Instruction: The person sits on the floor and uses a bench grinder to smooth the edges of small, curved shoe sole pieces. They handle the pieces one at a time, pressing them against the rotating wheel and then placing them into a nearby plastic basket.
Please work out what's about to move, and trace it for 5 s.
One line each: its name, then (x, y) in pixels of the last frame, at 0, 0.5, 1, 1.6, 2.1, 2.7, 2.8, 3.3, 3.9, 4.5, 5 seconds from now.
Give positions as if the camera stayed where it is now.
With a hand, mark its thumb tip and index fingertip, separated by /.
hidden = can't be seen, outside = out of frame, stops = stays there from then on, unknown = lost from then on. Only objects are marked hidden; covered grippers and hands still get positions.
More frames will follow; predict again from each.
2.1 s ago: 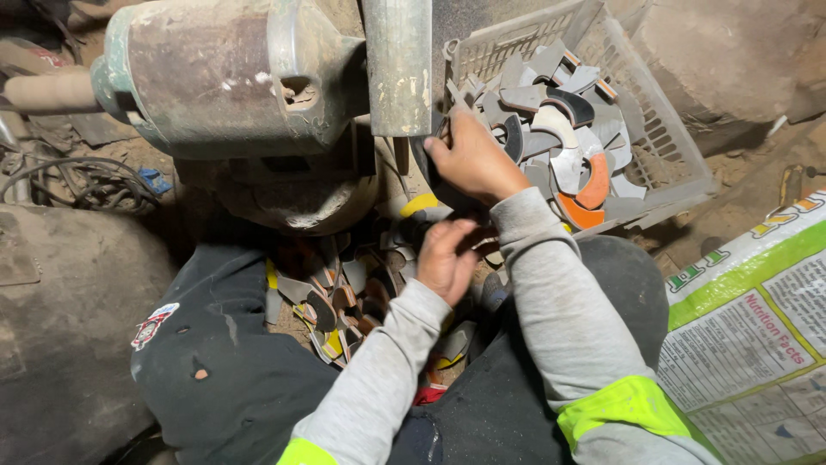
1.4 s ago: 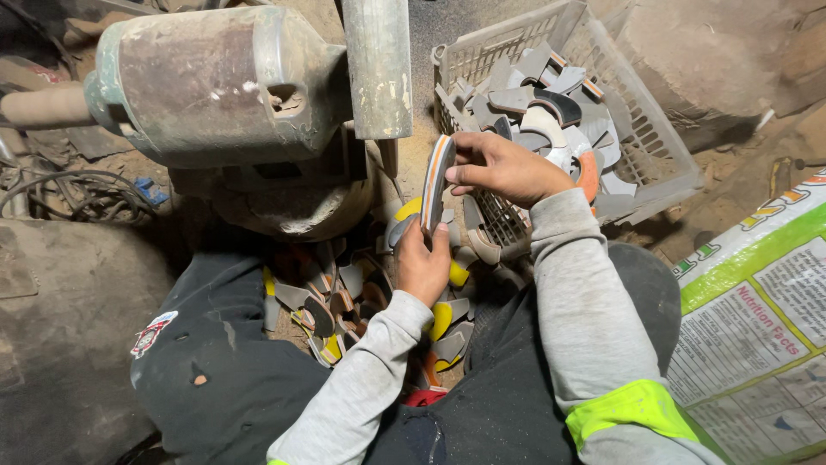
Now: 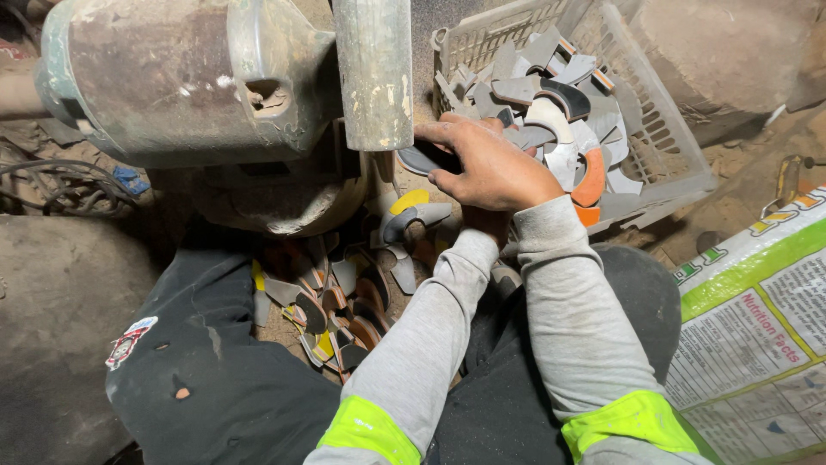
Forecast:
curved black and gray layered sole piece: (439, 159) (425, 151) (419, 154) (411, 161) (409, 157) (408, 155) (408, 156) (441, 227) (402, 255) (405, 246) (418, 245)
left hand: (537, 157)/(541, 119) (502, 154)/(496, 125) (473, 209)/(477, 206) (442, 205)/(454, 210) (432, 188)/(440, 190) (435, 188)/(442, 194) (445, 203)/(446, 219) (432, 281)/(432, 260) (384, 297)/(371, 281) (364, 267)/(400, 275) (399, 274)/(424, 278)
right hand: (432, 173)/(408, 128) (417, 167)/(408, 111) (413, 156)/(411, 103) (411, 152)/(424, 97) (409, 135)/(429, 92) (406, 130)/(419, 89) (404, 143)/(420, 87) (462, 217)/(461, 190) (459, 257)/(462, 235) (461, 224)/(466, 219) (466, 245)/(445, 208)

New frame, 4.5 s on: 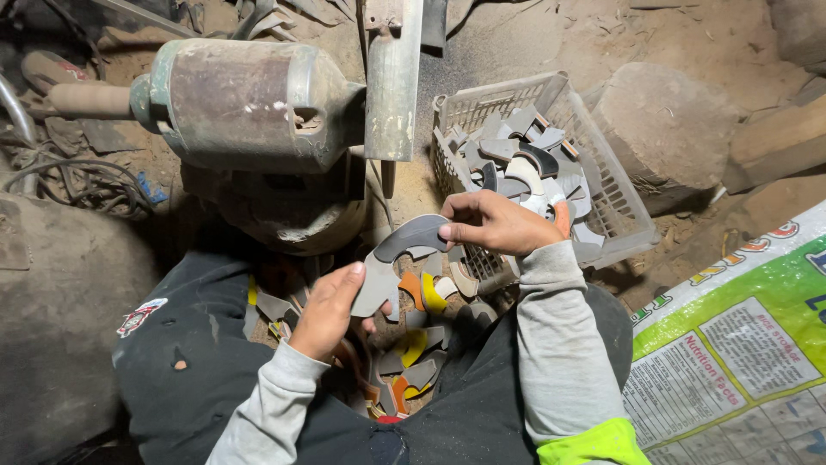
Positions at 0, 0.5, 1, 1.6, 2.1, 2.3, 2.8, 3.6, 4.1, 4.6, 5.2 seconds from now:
curved black and gray layered sole piece: (394, 252) (404, 253) (423, 264) (423, 224) (421, 209) (419, 206) (413, 198) (412, 215) (406, 208) (405, 197) (407, 207)
left hand: (358, 266)/(386, 279) (385, 280)/(406, 289) (395, 302)/(391, 252) (449, 270)/(432, 247) (474, 239)/(466, 220) (472, 238)/(464, 216) (457, 253)/(458, 237) (419, 241)/(427, 232) (406, 225)/(418, 226) (403, 208)/(417, 215) (415, 225)/(424, 226)
right hand: (440, 236)/(445, 236) (442, 249)/(429, 222) (454, 251)/(430, 232) (425, 222)/(409, 188) (419, 210)/(411, 181) (418, 208)/(410, 178) (410, 200)/(411, 173) (402, 185)/(410, 168) (403, 173)/(414, 164) (409, 157)/(418, 152) (398, 169)/(414, 153)

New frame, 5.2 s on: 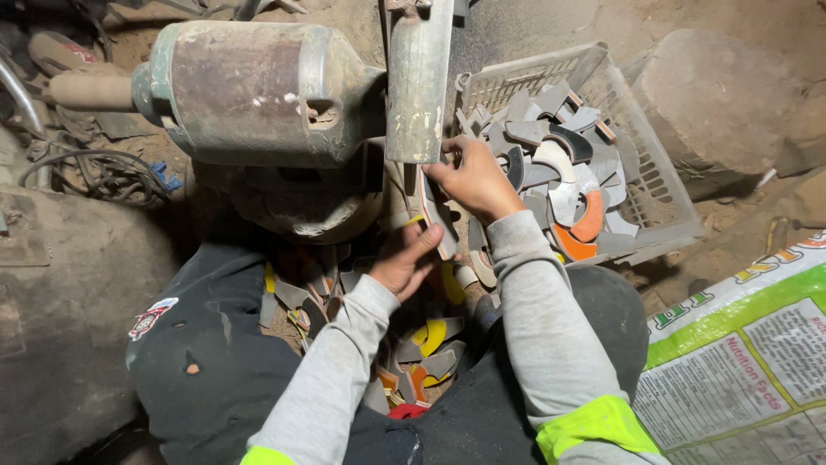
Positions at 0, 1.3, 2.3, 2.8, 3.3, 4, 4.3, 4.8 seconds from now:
curved black and gray layered sole piece: (432, 204) (456, 223) (438, 193) (438, 196) (434, 200) (434, 203) (431, 199) (430, 186)
left hand: (441, 224)/(450, 224) (483, 268)/(491, 256) (496, 243)/(500, 221) (483, 248)/(493, 228) (454, 243)/(468, 225) (434, 227)/(443, 218) (428, 223)/(431, 219) (425, 211)/(430, 198)
right hand: (422, 162)/(439, 143) (450, 214)/(462, 196) (443, 199)/(443, 171) (440, 193)/(449, 169) (431, 181)/(450, 166) (428, 164)/(443, 162) (424, 151)/(442, 158) (428, 141)/(444, 145)

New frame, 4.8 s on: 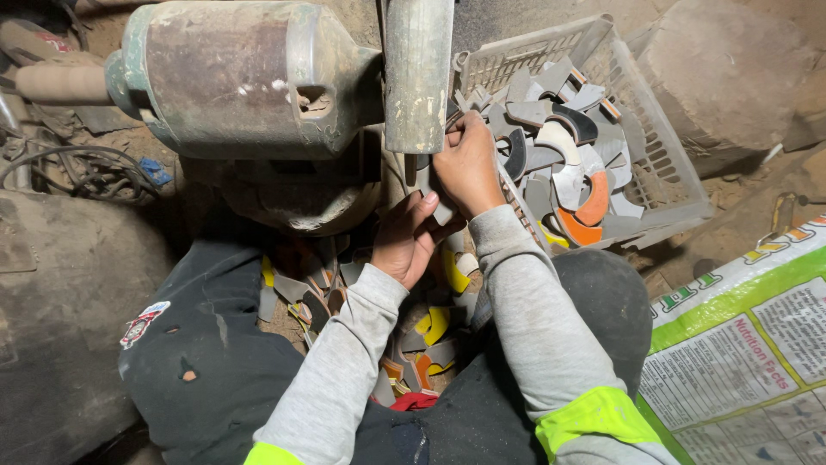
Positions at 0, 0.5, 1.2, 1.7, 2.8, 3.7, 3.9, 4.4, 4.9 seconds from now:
curved black and gray layered sole piece: (432, 174) (433, 163) (454, 229) (400, 274) (435, 282) (422, 194) (421, 185) (421, 179) (417, 177)
left hand: (429, 201)/(432, 187) (429, 189)/(433, 175) (504, 260)/(517, 263) (368, 321)/(362, 309) (411, 338)/(396, 320) (408, 225)/(404, 209) (412, 217)/(402, 197) (410, 211)/(404, 196) (411, 210)/(404, 196)
right hand: (429, 126)/(446, 129) (426, 108)/(444, 113) (441, 212)/(454, 212) (470, 293)/(453, 269) (467, 262)/(441, 231) (440, 178)/(445, 133) (441, 169)/(456, 120) (436, 165)/(451, 116) (435, 163)/(450, 115)

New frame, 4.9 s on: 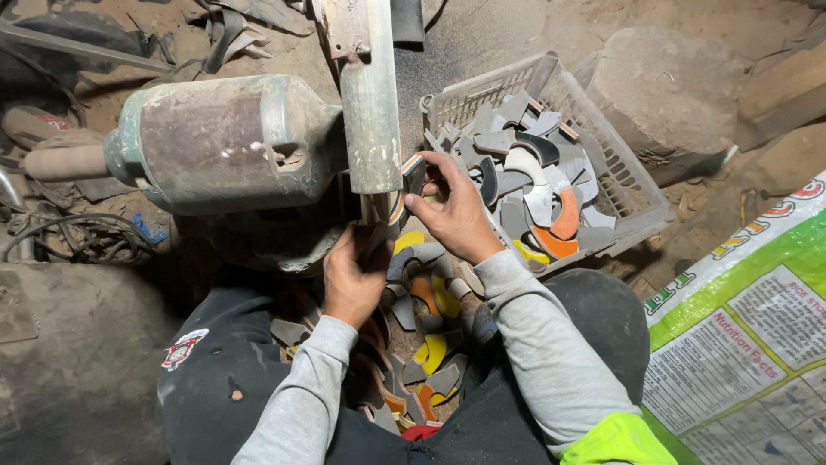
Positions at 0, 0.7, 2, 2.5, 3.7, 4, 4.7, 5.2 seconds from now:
curved black and gray layered sole piece: (392, 214) (391, 218) (379, 233) (376, 238) (394, 220) (394, 216) (390, 221) (385, 233)
left hand: (390, 246)/(383, 233) (378, 248)/(377, 235) (358, 253)/(358, 251) (355, 254)/(356, 249) (389, 254)/(385, 241) (389, 251)/(383, 238) (379, 250)/(379, 237) (356, 258)/(364, 253)
right hand: (408, 200)/(417, 157) (404, 205)/(415, 167) (393, 220)/(410, 188) (389, 223)/(406, 195) (410, 206)/(421, 164) (406, 202)/(417, 158) (402, 205)/(415, 166) (396, 215)/(413, 182)

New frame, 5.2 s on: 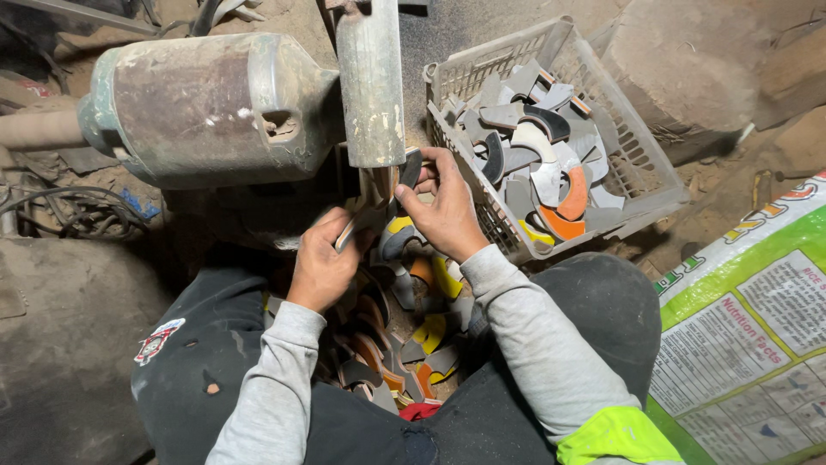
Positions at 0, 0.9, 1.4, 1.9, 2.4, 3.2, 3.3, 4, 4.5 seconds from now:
curved black and gray layered sole piece: (385, 209) (373, 230) (395, 219) (403, 224) (403, 196) (395, 192) (393, 196) (380, 210) (372, 221)
left hand: (354, 236)/(362, 230) (350, 246)/(348, 240) (386, 279)/(378, 240) (366, 246)/(359, 228) (371, 208)/(377, 203) (362, 196)/(372, 191) (361, 196)/(371, 191) (346, 206)/(350, 198) (342, 214)/(346, 208)
right hand: (397, 190)/(414, 156) (383, 216)/(397, 190) (403, 216)/(405, 174) (418, 200)/(419, 173) (419, 162)/(419, 161) (409, 152)/(411, 153) (408, 155)/(411, 157) (399, 177)/(406, 179) (394, 194)/(405, 190)

